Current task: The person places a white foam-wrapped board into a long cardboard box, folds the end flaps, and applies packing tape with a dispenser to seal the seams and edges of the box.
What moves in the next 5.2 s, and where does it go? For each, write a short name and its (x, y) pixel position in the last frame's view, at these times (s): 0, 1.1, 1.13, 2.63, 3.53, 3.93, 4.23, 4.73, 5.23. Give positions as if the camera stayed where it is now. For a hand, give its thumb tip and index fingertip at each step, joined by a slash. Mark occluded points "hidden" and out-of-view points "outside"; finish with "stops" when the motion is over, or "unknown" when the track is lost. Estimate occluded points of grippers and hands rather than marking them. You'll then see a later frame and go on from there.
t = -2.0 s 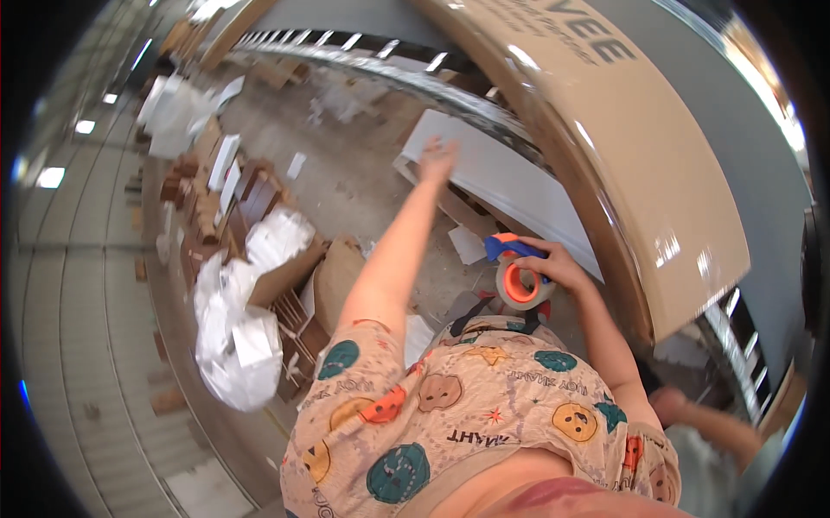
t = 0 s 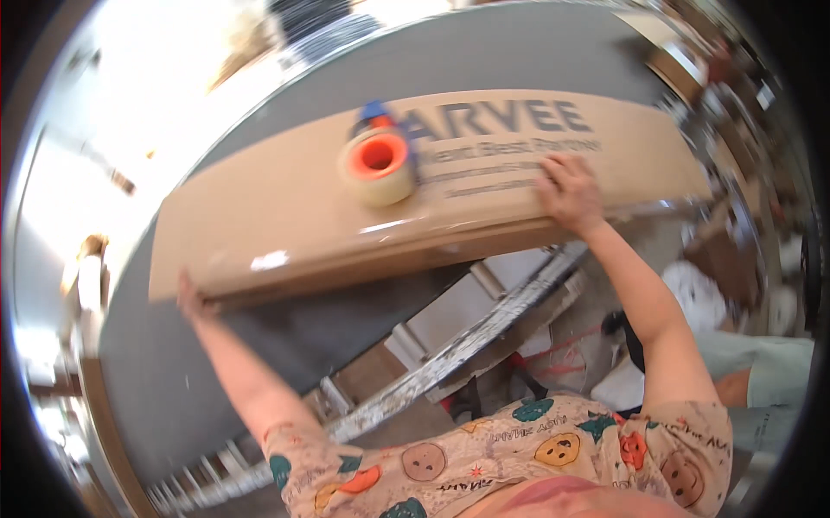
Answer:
blue and orange tape dispenser: (379, 158) (379, 158) (379, 158) (379, 158) (379, 158) (379, 158) (379, 158) (379, 158) (420, 267)
long Garvee cardboard box: (421, 181) (359, 229) (361, 224) (438, 399) (428, 440) (425, 433) (426, 430) (403, 413) (374, 408)
left hand: (178, 277)/(183, 274) (240, 362)/(231, 366) (235, 347)/(218, 346) (387, 485)/(344, 467) (405, 476)/(410, 483) (395, 479)/(399, 487) (400, 502)/(392, 497) (388, 503)/(387, 484) (380, 514)/(376, 496)
right hand: (537, 179)/(541, 163) (476, 95)/(470, 94) (468, 97)/(463, 97) (490, 488)/(479, 473) (443, 513)/(438, 512) (434, 502)/(422, 496) (434, 513)/(422, 505) outside/(406, 511) (434, 315)/(444, 295)

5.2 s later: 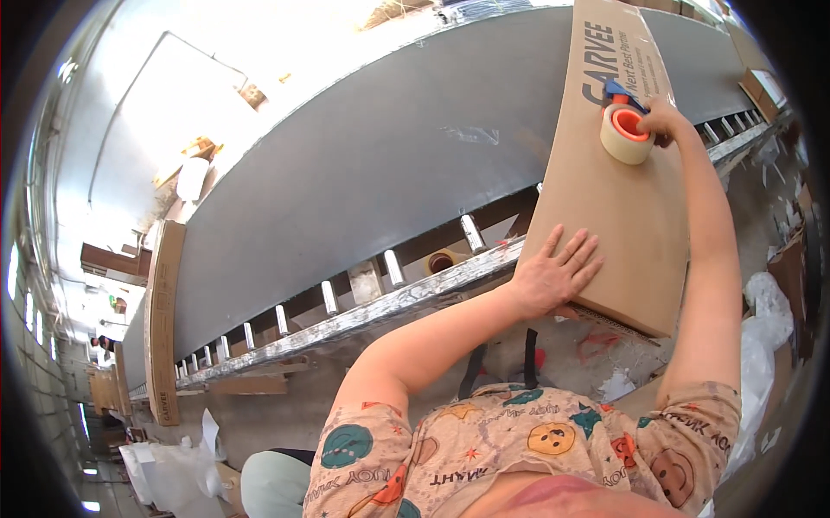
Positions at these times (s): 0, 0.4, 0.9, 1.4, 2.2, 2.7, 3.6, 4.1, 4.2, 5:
blue and orange tape dispenser: (626, 127) (708, 281) (672, 257) (573, 356) (674, 362) (612, 406) (546, 312) (558, 417) (583, 416) (630, 406)
long Garvee cardboard box: (616, 168) (633, 191) (626, 221) (609, 215) (577, 195) (580, 221) (630, 218) (622, 224) (615, 217) (632, 270)
left hand: (575, 318)/(605, 257) (574, 309)/(608, 258) (572, 319)/(588, 274) (562, 318)/(606, 287) (489, 227)/(498, 216) (512, 258)/(526, 254) (608, 372)/(653, 327) (688, 356)/(714, 355) (705, 346)/(723, 331) (692, 319)/(694, 310)
right hand: (651, 126)/(654, 121) (708, 296)/(706, 290) (659, 246)/(669, 228) (542, 374)/(571, 367) (698, 370)/(685, 357) (638, 427)/(641, 405) (575, 341)/(574, 317) (587, 434)/(588, 417) (617, 434)/(612, 417) (665, 406)/(662, 380)

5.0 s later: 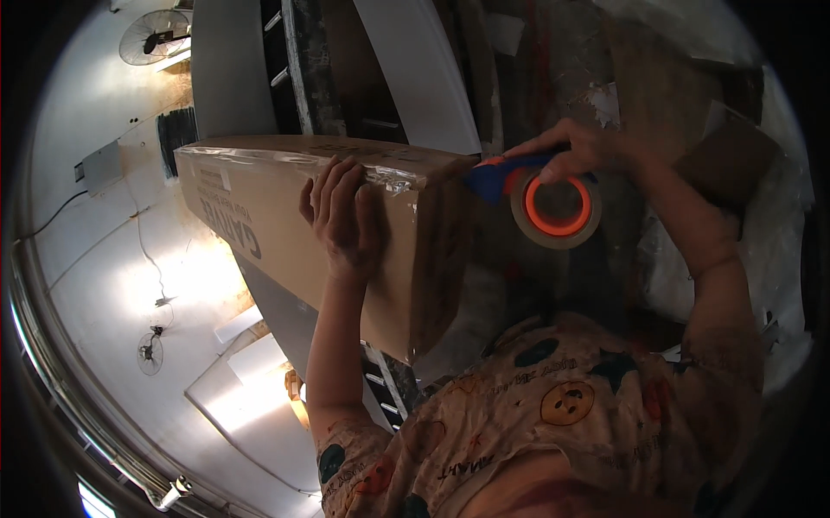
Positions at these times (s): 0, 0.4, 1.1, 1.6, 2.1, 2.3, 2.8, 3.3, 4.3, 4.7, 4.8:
blue and orange tape dispenser: (550, 199) (511, 251) (428, 342) (559, 317) (578, 277) (555, 234) (566, 218) (612, 132) (614, 121) (598, 92) (588, 68)
long Garvee cardboard box: (331, 233) (334, 182) (354, 156) (341, 190) (335, 211) (343, 230) (194, 160) stops
white foam board: (415, 71) (415, 71) (415, 71) (415, 71) (415, 71) (415, 71) (415, 71) (415, 71) (449, 138) (427, 92) (427, 69)
left hand: (356, 189)/(356, 168) (369, 182)/(371, 167) (431, 332)/(451, 322) (489, 322)/(505, 309) (441, 336)/(408, 311) (417, 370)/(399, 357) (383, 365)/(381, 358) (328, 132)/(325, 125) (468, 157)/(473, 167) (462, 144)/(463, 142) (469, 137)/(467, 135)
right hand: (538, 184)/(508, 163) (523, 264)/(523, 219) (433, 334)/(430, 317) (560, 314)/(567, 285) (596, 267)/(576, 253) (578, 237)/(552, 215) (580, 215)/(562, 209) (625, 130)/(604, 137) (617, 116)/(617, 128) (606, 86)/(604, 94) (588, 66)/(583, 75)

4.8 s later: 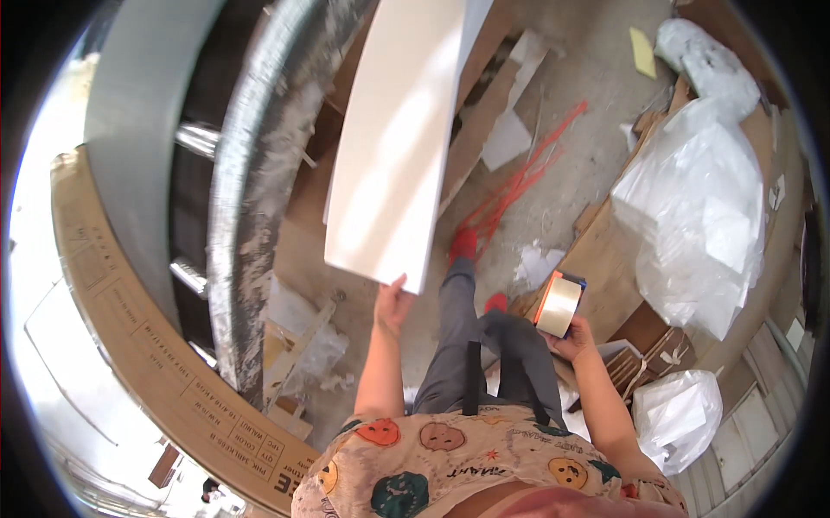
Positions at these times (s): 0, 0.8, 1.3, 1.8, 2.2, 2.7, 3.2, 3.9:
blue and orange tape dispenser: (560, 304) (672, 164) hidden hidden hidden hidden hidden hidden
white foam board: (396, 136) (701, 82) hidden hidden hidden hidden hidden hidden
left hand: (397, 276)/(394, 263) (526, 371)/(509, 321) unknown
right hand: (562, 312)/(549, 298) (674, 164)/(660, 147) unknown

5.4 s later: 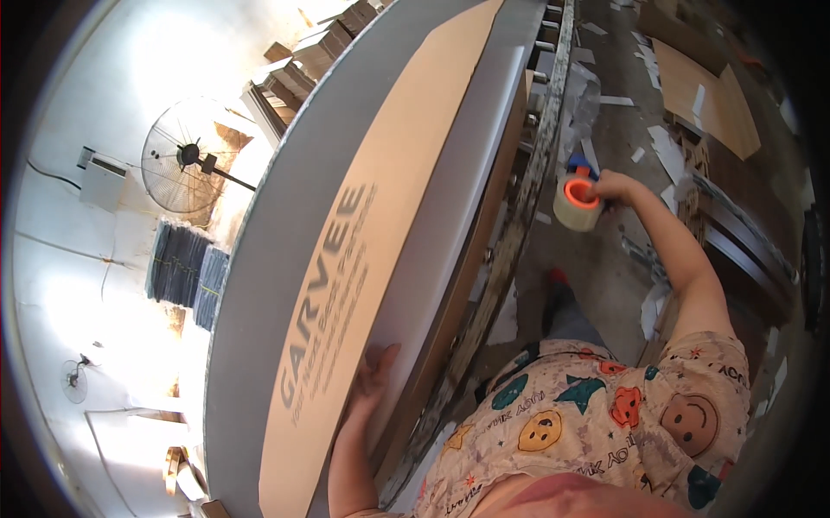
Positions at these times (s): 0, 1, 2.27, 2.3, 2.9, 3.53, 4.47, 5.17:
blue and orange tape dispenser: (578, 198) (516, 10) hidden hidden hidden hidden hidden hidden
white foam board: (441, 246) (454, 187) hidden hidden (455, 247) (416, 343) (348, 431) (313, 472)
left hand: (393, 348)/(354, 330) (391, 300)/(356, 280) (445, 322)/(429, 311) (453, 332)/(431, 317) (456, 295)/(429, 289) (376, 389)/(351, 381) (343, 477)/(332, 474) outside
right hand: (586, 199)/(594, 200) (496, 75)/(494, 83) (496, 117)/(478, 95) (493, 115)/(475, 95) (493, 154)/(476, 158) (468, 193)/(459, 193) (377, 330)/(359, 317) (359, 340)/(347, 327)

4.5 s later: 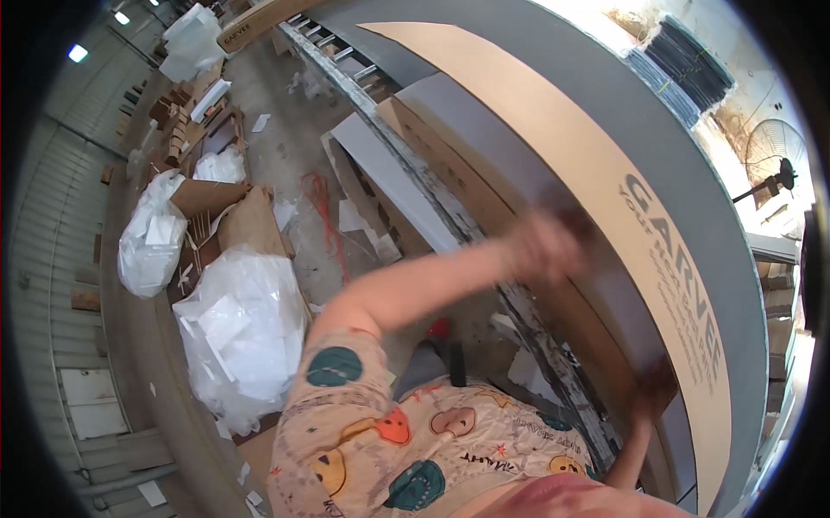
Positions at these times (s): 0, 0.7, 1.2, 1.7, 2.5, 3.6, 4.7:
blue and orange tape dispenser: hidden hidden hidden outside outside hidden (663, 440)
white foam board: (571, 240) (560, 184) (563, 226) (649, 347) hidden hidden hidden
long Garvee cardboard box: (597, 214) (597, 214) (579, 224) (619, 268) (616, 273) (593, 281) (600, 244)
left hand: (578, 263)/(585, 250) (471, 87)/(450, 77) (470, 90)/(468, 90) (595, 345)/(615, 327) (634, 416)/(667, 402) (643, 418)/(660, 408) (629, 392)/(660, 392)
right hand: (657, 372)/(670, 359) (663, 357)/(673, 346) (640, 355)/(648, 340) (613, 347)/(621, 339) (632, 423)/(664, 404) (724, 322)/(724, 320) (653, 430)/(648, 426)

